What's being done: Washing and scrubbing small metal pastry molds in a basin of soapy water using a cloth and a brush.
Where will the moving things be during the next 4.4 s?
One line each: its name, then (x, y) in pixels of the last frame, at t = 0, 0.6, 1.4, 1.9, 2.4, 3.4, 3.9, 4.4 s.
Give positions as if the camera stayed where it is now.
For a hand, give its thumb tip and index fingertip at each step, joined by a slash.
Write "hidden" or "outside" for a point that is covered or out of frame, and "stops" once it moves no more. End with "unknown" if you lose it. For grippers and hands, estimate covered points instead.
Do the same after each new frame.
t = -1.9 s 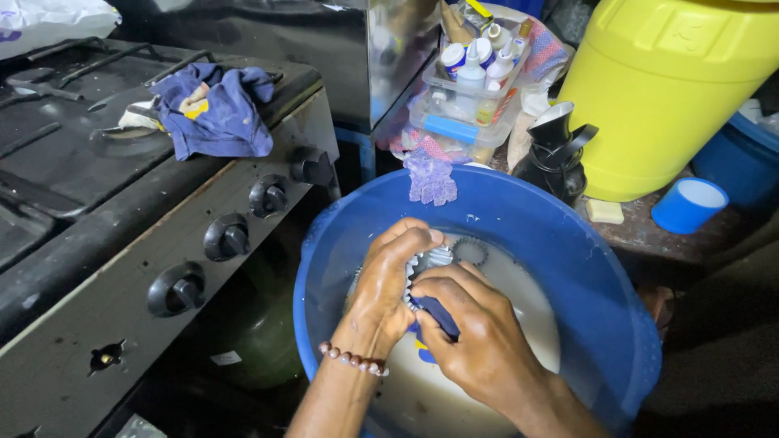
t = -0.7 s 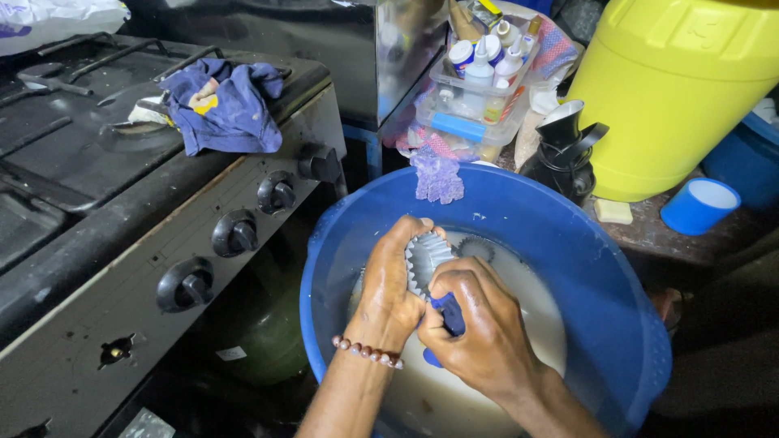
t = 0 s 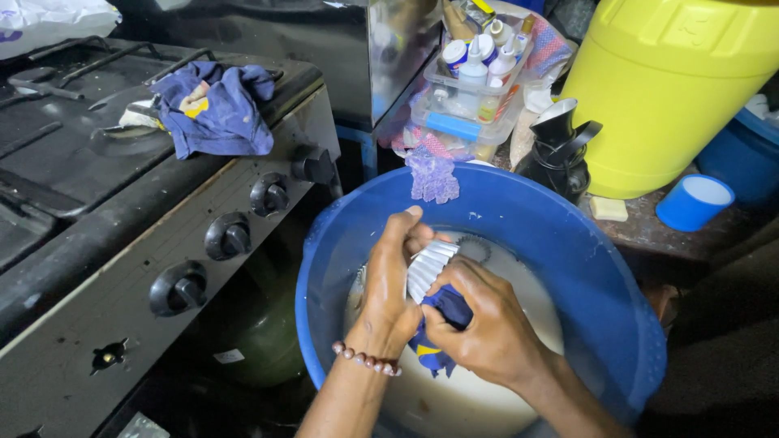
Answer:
fluted metal pastry mold: (430, 268) (423, 252) (430, 262) (433, 259) (436, 258) (402, 241) (419, 263) hidden
small navy cloth with yellow stripe: (441, 322) (467, 316) (424, 321) (437, 326) (446, 316) (515, 284) (446, 257) (429, 275)
left hand: (418, 210)/(427, 235) (424, 217)/(438, 218) (447, 232)/(455, 234) (443, 227)/(451, 235) (446, 226)/(457, 235) (375, 197)/(390, 204) (425, 207)/(429, 221) (426, 217)/(428, 231)
right hand: (433, 308)/(438, 298) (450, 278)/(445, 264) (435, 272)/(426, 285) (436, 270)/(425, 276) (438, 308)/(432, 286) (510, 226)/(505, 226) (444, 273)/(455, 246) (428, 312)/(431, 265)

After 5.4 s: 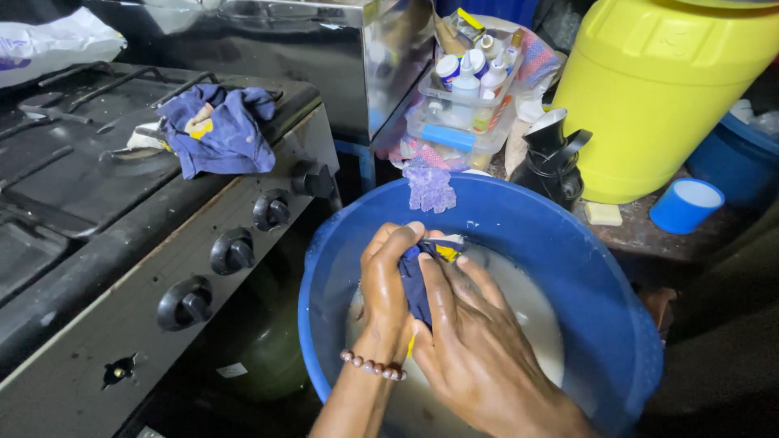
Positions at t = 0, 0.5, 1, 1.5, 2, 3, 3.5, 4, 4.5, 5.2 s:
fluted metal pastry mold: hidden hidden (411, 262) (412, 248) (444, 253) (461, 236) (436, 218) (437, 231) (457, 256) (450, 257)
small navy cloth with yellow stripe: (421, 275) (419, 282) (478, 276) (421, 294) (480, 302) (472, 274) (452, 299) (500, 255) (503, 247) (504, 267)
left hand: (418, 227)/(406, 252) (405, 220)/(399, 242) (404, 220)/(401, 238) (409, 221)/(399, 246) (432, 221)/(436, 234) (452, 240)/(465, 253) (444, 237)/(436, 213) (447, 250)/(446, 237) (482, 271)/(470, 257) (475, 276)/(464, 259)
right hand: (414, 327)/(420, 260) (432, 295)/(417, 251) (479, 246)/(484, 226) (410, 307)/(405, 264) (469, 253)/(460, 225) (491, 242)/(490, 234) (456, 261)/(449, 272) (496, 250)/(491, 235) (489, 236)/(479, 231) (489, 264)/(480, 240)

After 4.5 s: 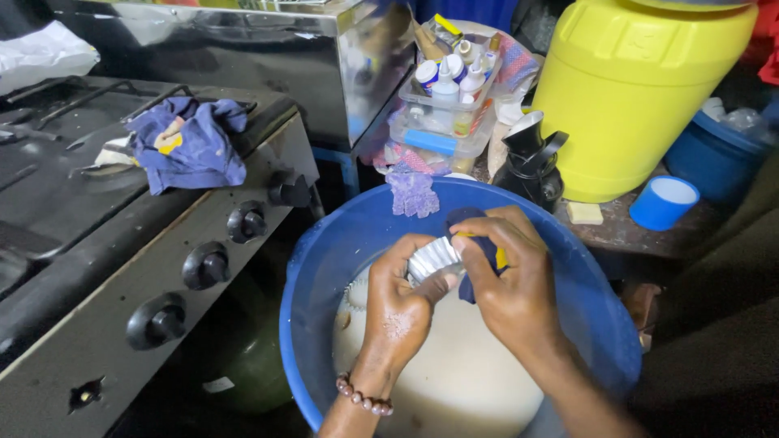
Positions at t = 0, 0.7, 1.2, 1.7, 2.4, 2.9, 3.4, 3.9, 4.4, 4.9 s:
fluted metal pastry mold: (435, 259) (427, 261) (425, 261) (429, 263) (435, 272) (443, 278) (437, 266) (437, 258) (420, 241) (431, 244)
small navy cloth with yellow stripe: (477, 249) (478, 270) (476, 280) (460, 289) (468, 268) (471, 268) (490, 262) (504, 249) (420, 278) (461, 270)
left hand: (459, 274)/(446, 260) (453, 279)/(441, 262) (454, 275)/(445, 261) (433, 287)/(449, 262) (447, 289)/(451, 275) (457, 281)/(458, 277) (453, 281)/(451, 261) (450, 251)/(443, 240) (397, 237)/(407, 245) (413, 231)/(428, 233)
right hand: (463, 239)/(454, 234) (464, 267)/(454, 244) (461, 276)/(450, 260) (450, 281)/(440, 268) (461, 263)/(462, 247) (462, 269)/(467, 254) (468, 256)/(476, 235) (491, 226)/(499, 214) (446, 294)/(413, 286) (455, 279)/(450, 257)

